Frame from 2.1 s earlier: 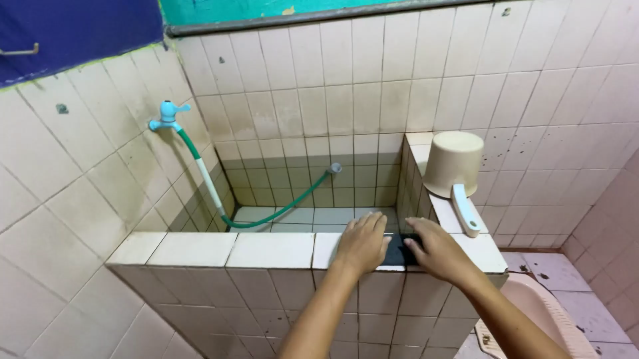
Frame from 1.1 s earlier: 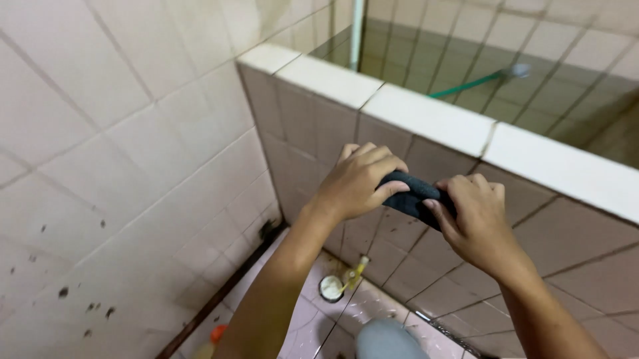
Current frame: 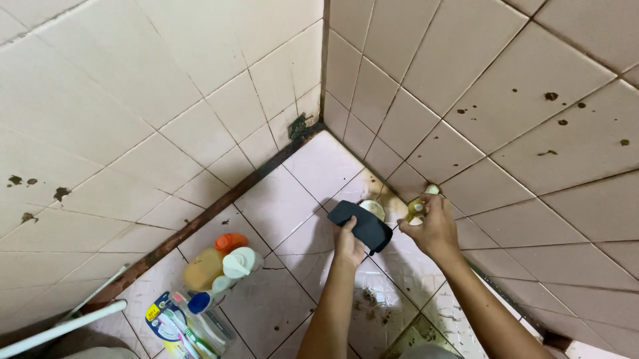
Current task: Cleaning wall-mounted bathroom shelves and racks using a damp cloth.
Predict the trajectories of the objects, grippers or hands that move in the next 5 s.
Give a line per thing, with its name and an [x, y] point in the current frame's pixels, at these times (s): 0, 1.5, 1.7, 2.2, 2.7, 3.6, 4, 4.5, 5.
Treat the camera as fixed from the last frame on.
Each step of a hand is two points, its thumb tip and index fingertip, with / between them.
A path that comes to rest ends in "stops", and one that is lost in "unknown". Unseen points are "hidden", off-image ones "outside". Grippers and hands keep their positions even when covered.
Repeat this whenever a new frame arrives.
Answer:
dark grey cloth: [361, 225] [375, 227] [377, 231] [373, 233] [384, 233] [382, 231] [389, 233] [387, 231] [379, 234]
yellow tap handle: [417, 207] [397, 210] stops
left hand: [355, 216]/[348, 212] [368, 211]/[374, 217] [370, 212]/[377, 216] [379, 214]/[367, 218] [381, 226]/[375, 226] [373, 247]/[372, 221] [375, 219]/[370, 225] [386, 229]/[380, 222] [381, 229]/[377, 221]
right hand: [400, 226]/[422, 201] [384, 245]/[384, 248] [383, 253]/[383, 256] [380, 236]/[382, 233] [387, 227]/[387, 224] [402, 227]/[410, 206] [396, 218]/[395, 229] [379, 242]/[383, 222] [383, 252]/[386, 246]

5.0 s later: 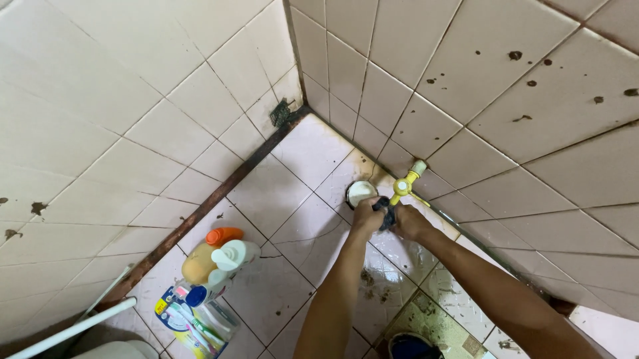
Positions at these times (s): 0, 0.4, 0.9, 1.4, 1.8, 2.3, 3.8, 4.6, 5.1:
dark grey cloth: [385, 212] [391, 212] [387, 216] [390, 213] [405, 219] [395, 219] [378, 228] [374, 232] [368, 236]
left hand: [387, 207]/[384, 198] [379, 222]/[388, 197] [377, 215]/[382, 209] [382, 220]/[385, 196] [426, 202]/[391, 182] [370, 211]/[374, 180] [365, 224]/[375, 215] [365, 234]/[362, 235] [359, 245]/[358, 243]
right hand: [390, 231]/[393, 225] [386, 221]/[389, 216] [378, 234]/[386, 224] [381, 232]/[386, 219] [390, 228]/[398, 218] [388, 215]/[388, 222] [376, 248]/[378, 244] [378, 240]/[382, 239] [373, 241]/[374, 237]

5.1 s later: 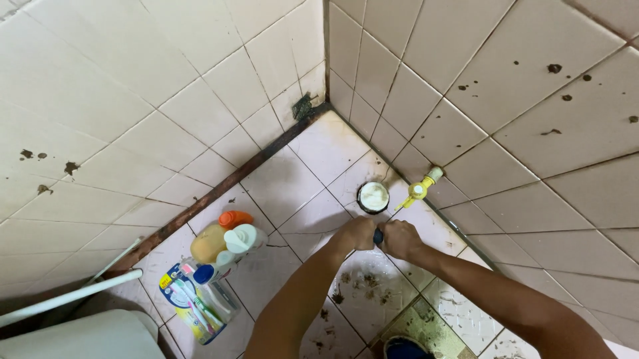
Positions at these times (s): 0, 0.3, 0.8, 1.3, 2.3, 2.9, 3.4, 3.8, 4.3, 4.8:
dark grey cloth: [378, 236] [384, 227] [376, 235] [360, 242] hidden hidden hidden hidden hidden hidden
left hand: [369, 244]/[368, 242] [373, 220]/[386, 211] [374, 250]/[368, 244] [358, 253]/[359, 229] unknown
right hand: [383, 242]/[384, 239] [378, 244]/[378, 240] [382, 238]/[382, 236] [370, 259]/[368, 242] unknown

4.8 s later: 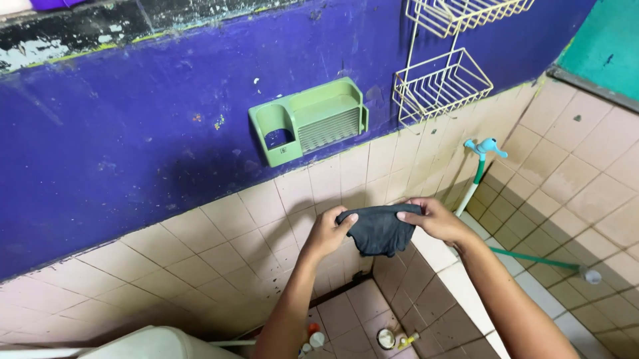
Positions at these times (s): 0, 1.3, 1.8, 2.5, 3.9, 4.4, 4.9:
dark grey cloth: [381, 228] outside outside outside outside outside outside
left hand: [354, 216]/[351, 220] [487, 5]/outside [478, 8]/outside [470, 15]/outside [463, 18]/outside [465, 17]/outside [468, 20]/outside
right hand: [395, 214]/[395, 216] outside outside outside outside outside outside

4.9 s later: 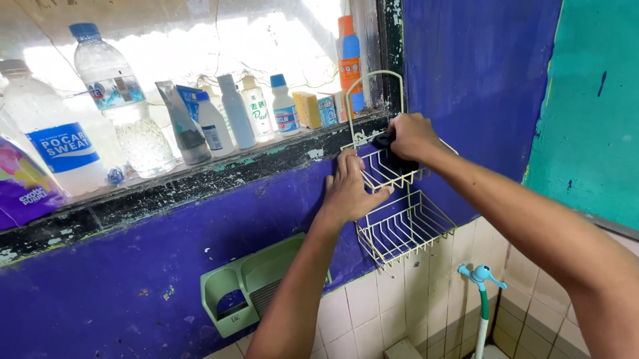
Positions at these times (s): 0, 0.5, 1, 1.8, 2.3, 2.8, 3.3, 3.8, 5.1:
dark grey cloth: [394, 150] [382, 173] [349, 161] [408, 161] [425, 181] [378, 206] [445, 125] [456, 162] [382, 228]
left hand: [390, 193]/[364, 171] [388, 196]/[355, 149] [386, 198]/[346, 176] [391, 202]/[361, 171] [359, 187]/[359, 175] [365, 183]/[361, 175] [346, 187]/[360, 174] [365, 186]/[362, 175] [386, 197]/[362, 177]
right hand: [399, 143]/[387, 138] [379, 171]/[364, 179] [357, 169]/[348, 168] [423, 149]/[402, 152] [437, 193]/[417, 185] [394, 216]/[368, 209] [468, 130]/[438, 114] [467, 164]/[456, 141] [400, 226]/[375, 225]

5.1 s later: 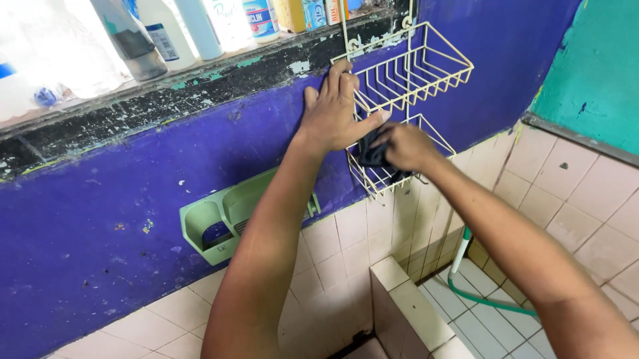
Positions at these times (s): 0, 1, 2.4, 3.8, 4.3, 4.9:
dark grey cloth: [375, 152] [373, 166] [427, 164] [441, 174] [419, 196] [401, 224]
left hand: [383, 114]/[355, 90] [386, 116]/[360, 94] [353, 153]/[357, 157] [353, 156]/[346, 151] stops
right hand: [396, 149]/[369, 149] [388, 176]/[363, 169] [420, 177]/[418, 171] [450, 159]/[456, 150] [426, 182]/[438, 171] [406, 215]/[403, 199]

